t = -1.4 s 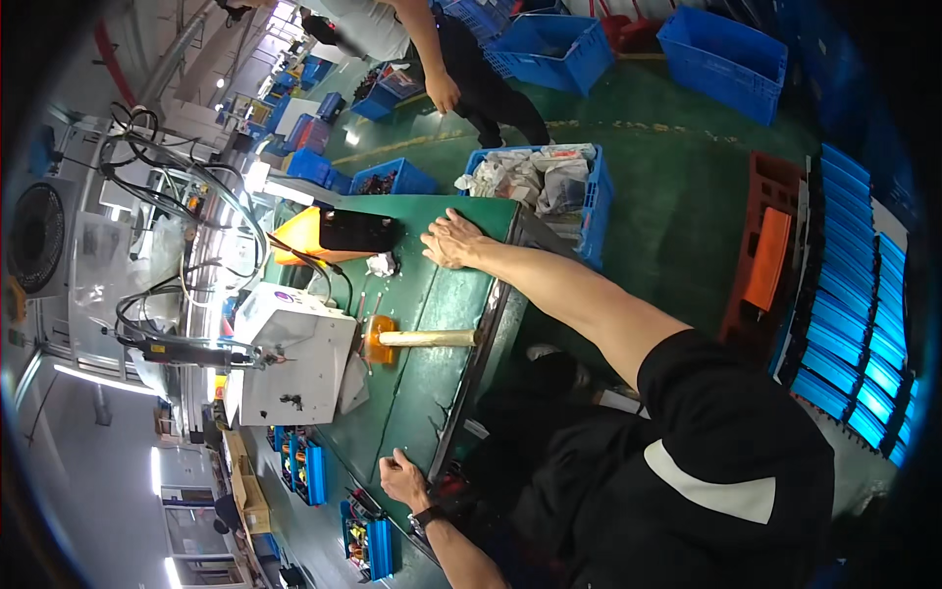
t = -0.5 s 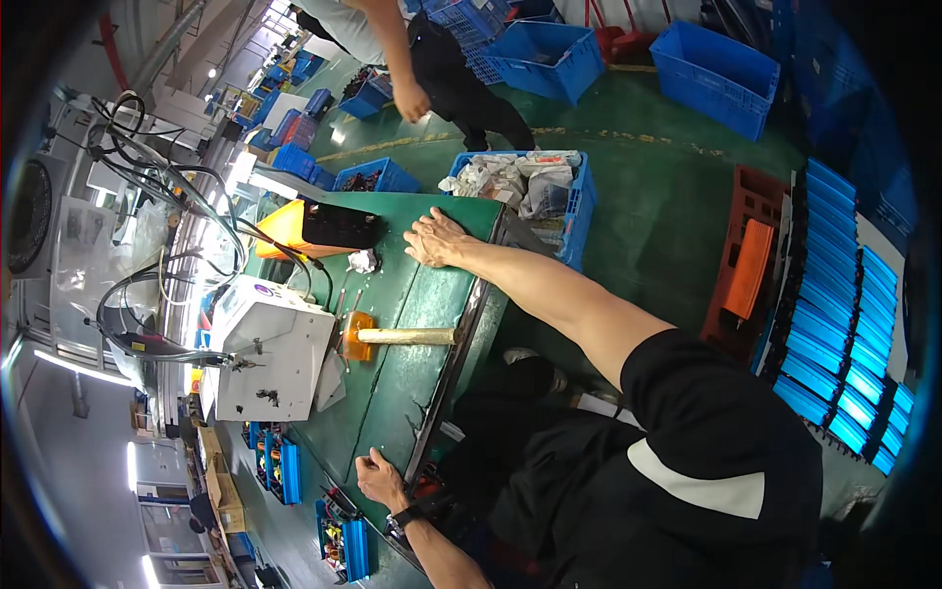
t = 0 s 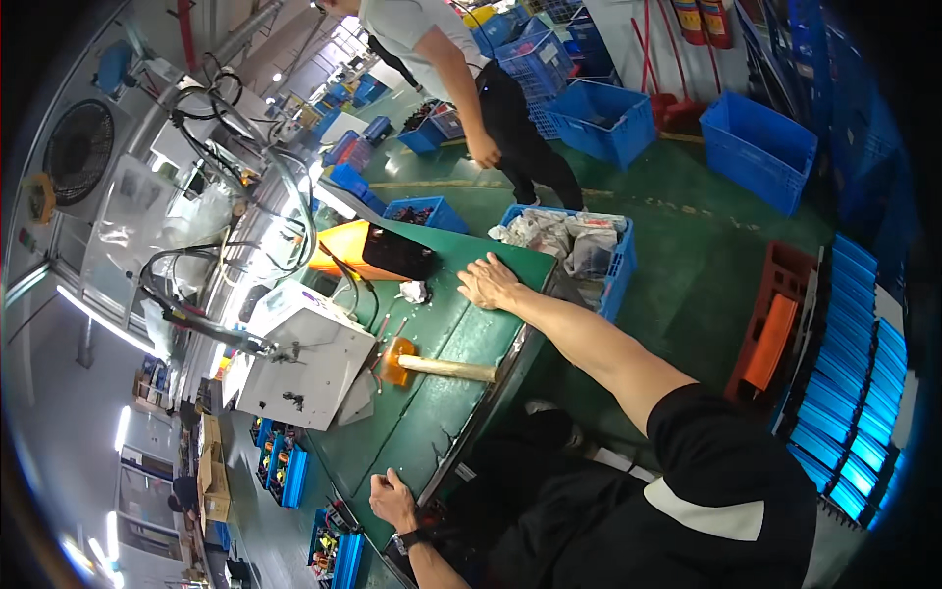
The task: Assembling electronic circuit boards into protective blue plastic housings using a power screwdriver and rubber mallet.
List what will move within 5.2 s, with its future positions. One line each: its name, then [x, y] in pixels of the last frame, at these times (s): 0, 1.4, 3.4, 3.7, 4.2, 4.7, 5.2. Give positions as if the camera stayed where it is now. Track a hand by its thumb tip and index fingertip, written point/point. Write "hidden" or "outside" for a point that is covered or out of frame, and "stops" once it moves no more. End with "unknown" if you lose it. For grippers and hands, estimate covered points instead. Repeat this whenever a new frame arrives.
blue housing with circuit board: [336, 554] [336, 554] [340, 549] [341, 551] [345, 552] [352, 554] [373, 556]
left hand: [389, 468]/[389, 483] [397, 459]/[399, 472] [351, 561]/[345, 570] [351, 562]/[342, 570] [352, 561]/[342, 568] [370, 545]/[363, 552] [335, 532]/[340, 542]

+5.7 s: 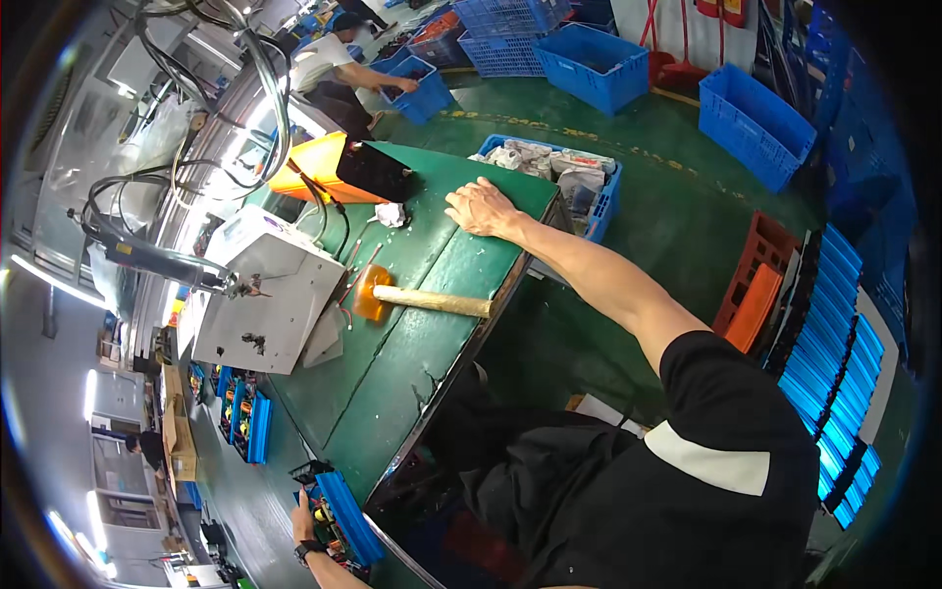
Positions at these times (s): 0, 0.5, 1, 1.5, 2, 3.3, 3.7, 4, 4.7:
blue housing with circuit board: [337, 520] [353, 516] [355, 422] [335, 411] [336, 414] [348, 403] [348, 399] [334, 413] [334, 403]
power screwdriver: [165, 265] [165, 265] [165, 265] [165, 265] [165, 265] [165, 265] [165, 265] [165, 265] [185, 340]
left hand: [296, 491]/[314, 504] [307, 496]/[320, 511] [279, 423]/[307, 420] [296, 434]/[290, 429] [326, 432]/[287, 376] [342, 398]/[298, 387] [362, 402]/[300, 385] [358, 397]/[304, 385] [355, 393]/[308, 386]
right hand: [448, 213]/[453, 203] [454, 209]/[460, 202] [359, 360]/[356, 312] [353, 410]/[348, 361] [353, 408]/[345, 358] [387, 402]/[365, 363] [402, 399]/[371, 357] [208, 328]/[189, 292] [122, 306]/[121, 252]

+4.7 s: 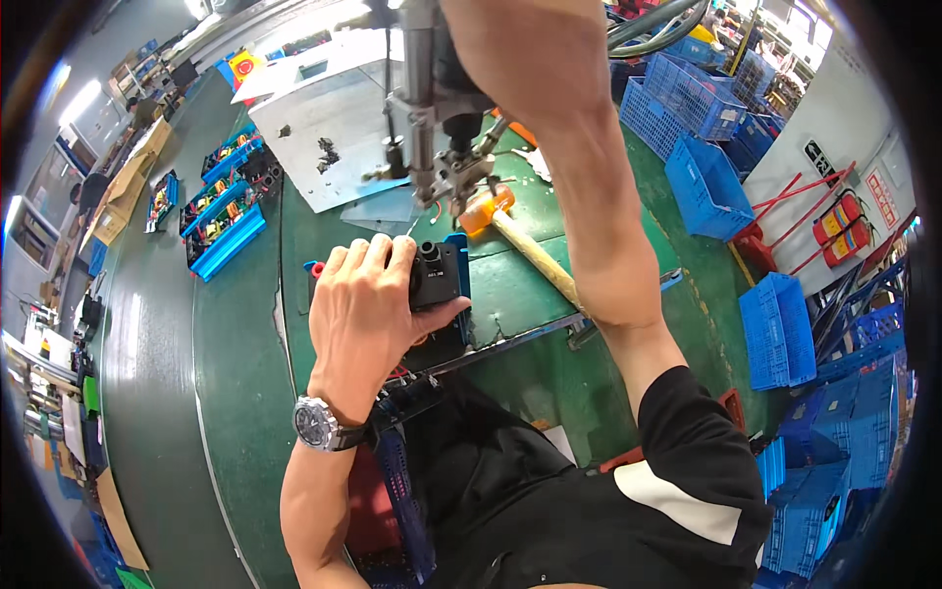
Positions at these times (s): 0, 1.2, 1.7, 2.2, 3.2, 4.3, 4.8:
power screwdriver: [446, 81] [378, 45] [266, 120] [261, 133] [274, 110] [280, 117] [269, 134]
left hand: [444, 300]/[396, 256] [454, 295]/[400, 248] [463, 298]/[414, 247] [465, 298]/[416, 251] [460, 298]/[413, 252] [464, 301]/[407, 238] [461, 294]/[409, 245]
right hand: outside outside [177, 43]/outside [164, 64]/[213, 4] [208, 64]/[225, 66] [213, 71]/[236, 90] [196, 87]/[219, 86]

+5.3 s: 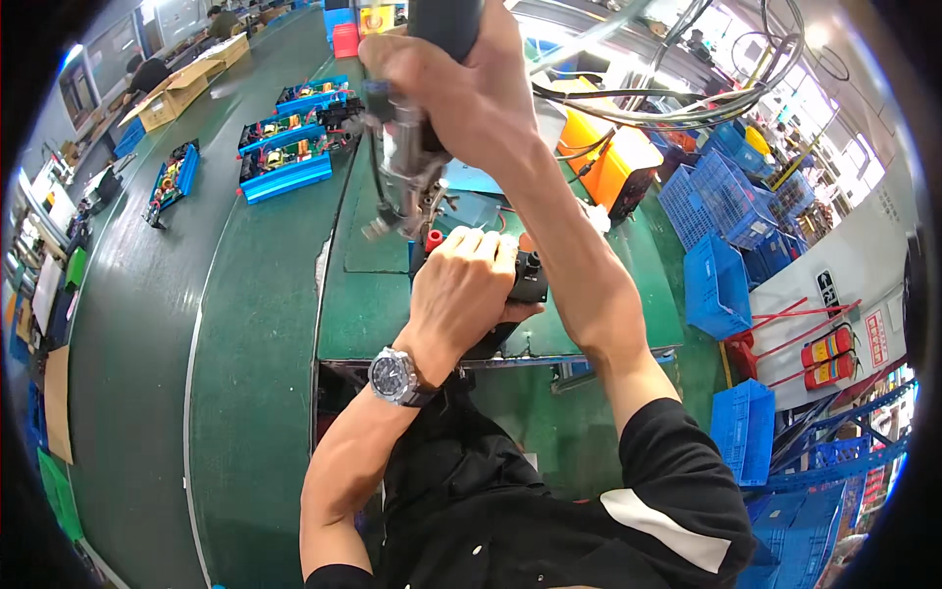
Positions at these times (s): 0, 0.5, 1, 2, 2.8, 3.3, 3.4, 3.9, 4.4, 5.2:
blue housing with circuit board: [477, 286] [480, 292] [478, 290] [492, 301] [482, 293] [484, 291] [491, 302] [547, 313] [490, 350] [431, 292]
blue housing with circuit board: [174, 180] [174, 180] [174, 180] [174, 180] [174, 180] [174, 180] [174, 180] [144, 261] [133, 283] [244, 287]
power screwdriver: [427, 96] [523, 56] [590, 8] stops
left hand: [528, 307]/[498, 254] [530, 299]/[501, 245] [517, 296]/[494, 239] [528, 299]/[508, 239] [520, 292]/[490, 235] [519, 295]/[500, 249] [534, 313]/[524, 252] [155, 284]/[145, 289] [135, 280]/[118, 276] [358, 274]/[380, 280]
right hand: [366, 32]/[368, 48] [544, 9]/outside [548, 271]/[533, 251] [515, 239]/[532, 239] [512, 211]/[562, 241] [546, 265]/[542, 223] [508, 322]/[534, 269] [556, 342]/[562, 325] [490, 360]/[510, 315] [468, 330]/[495, 292]

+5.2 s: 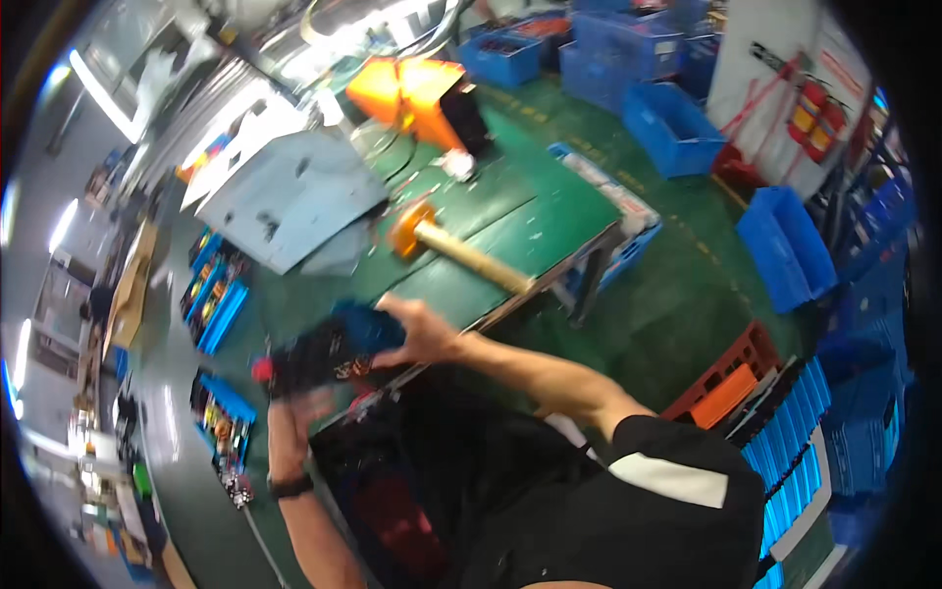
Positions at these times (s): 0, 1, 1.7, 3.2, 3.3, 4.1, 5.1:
blue housing with circuit board: [331, 353] [390, 422] [411, 422] [371, 404] [377, 406] [379, 376] [369, 366]
orange rubber mallet with wooden handle: [449, 246] [430, 249] [411, 320] [436, 250] stops
left hand: [274, 379]/[303, 367] [355, 443]/[366, 435] [379, 435]/[397, 427] [386, 453]/[310, 423] [395, 456]/[320, 426] [422, 429]/[387, 422] [419, 395]/[416, 378]
right hand: [374, 364]/[373, 317] [440, 277]/[452, 254] [444, 314]/[425, 305] [423, 386]/[379, 351] [438, 381]/[387, 343] [453, 354]/[447, 367] [427, 395]/[423, 380]

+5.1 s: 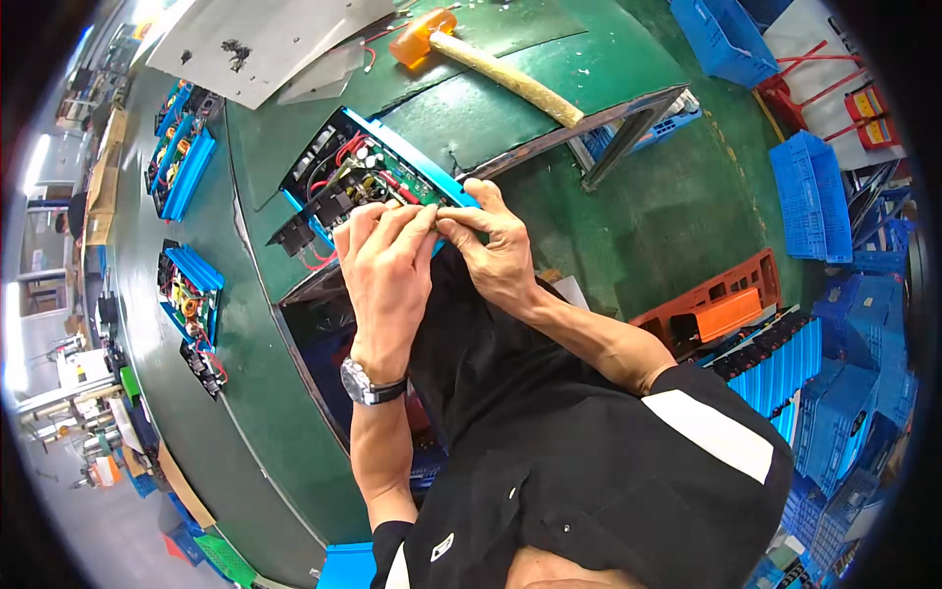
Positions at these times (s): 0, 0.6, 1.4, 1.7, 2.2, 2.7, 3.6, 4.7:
right hand: [439, 232]/[437, 212] [453, 225]/[468, 217] [447, 222]/[458, 218] [440, 220]/[438, 210] stops

